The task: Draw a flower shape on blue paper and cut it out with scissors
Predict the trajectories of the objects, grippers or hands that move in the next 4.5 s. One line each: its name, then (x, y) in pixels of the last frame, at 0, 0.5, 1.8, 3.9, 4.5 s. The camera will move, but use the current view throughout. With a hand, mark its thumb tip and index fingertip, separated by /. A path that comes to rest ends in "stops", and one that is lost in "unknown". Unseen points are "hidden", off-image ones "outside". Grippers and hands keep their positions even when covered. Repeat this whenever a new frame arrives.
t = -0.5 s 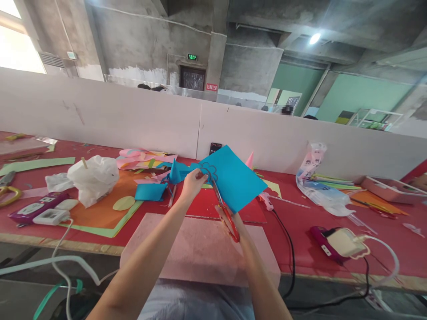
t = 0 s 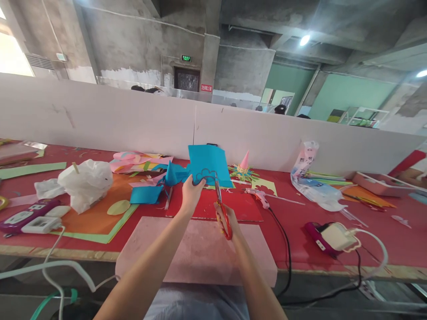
left hand: (206, 179)/(202, 177) (203, 175)/(204, 180) (207, 188)/(206, 195) (215, 188)/(213, 195) (211, 184)/(210, 192)

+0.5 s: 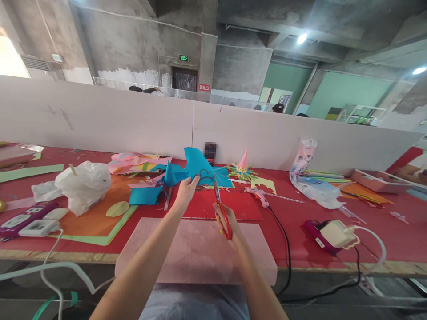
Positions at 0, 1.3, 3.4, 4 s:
left hand: (201, 175)/(203, 180) (206, 187)/(205, 195) (214, 188)/(212, 195) (210, 183)/(209, 192)

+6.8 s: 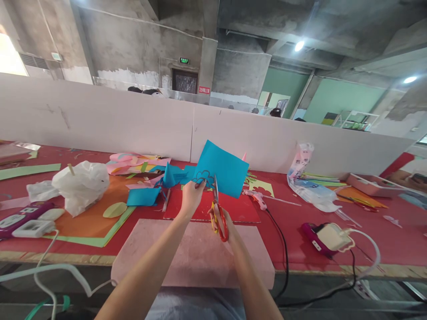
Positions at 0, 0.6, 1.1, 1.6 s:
blue paper sheet with flower drawing: (222, 168) (224, 174) (227, 178) (230, 180)

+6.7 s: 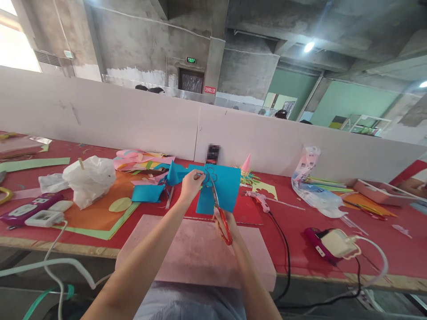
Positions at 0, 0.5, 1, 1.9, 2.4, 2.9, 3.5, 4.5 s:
blue paper sheet with flower drawing: (220, 188) (227, 176) (221, 176) (217, 176) (213, 173) stops
left hand: (205, 176)/(204, 177) (211, 184)/(207, 187) (214, 187)/(212, 191) (212, 186)/(213, 188) (213, 187)/(214, 191) stops

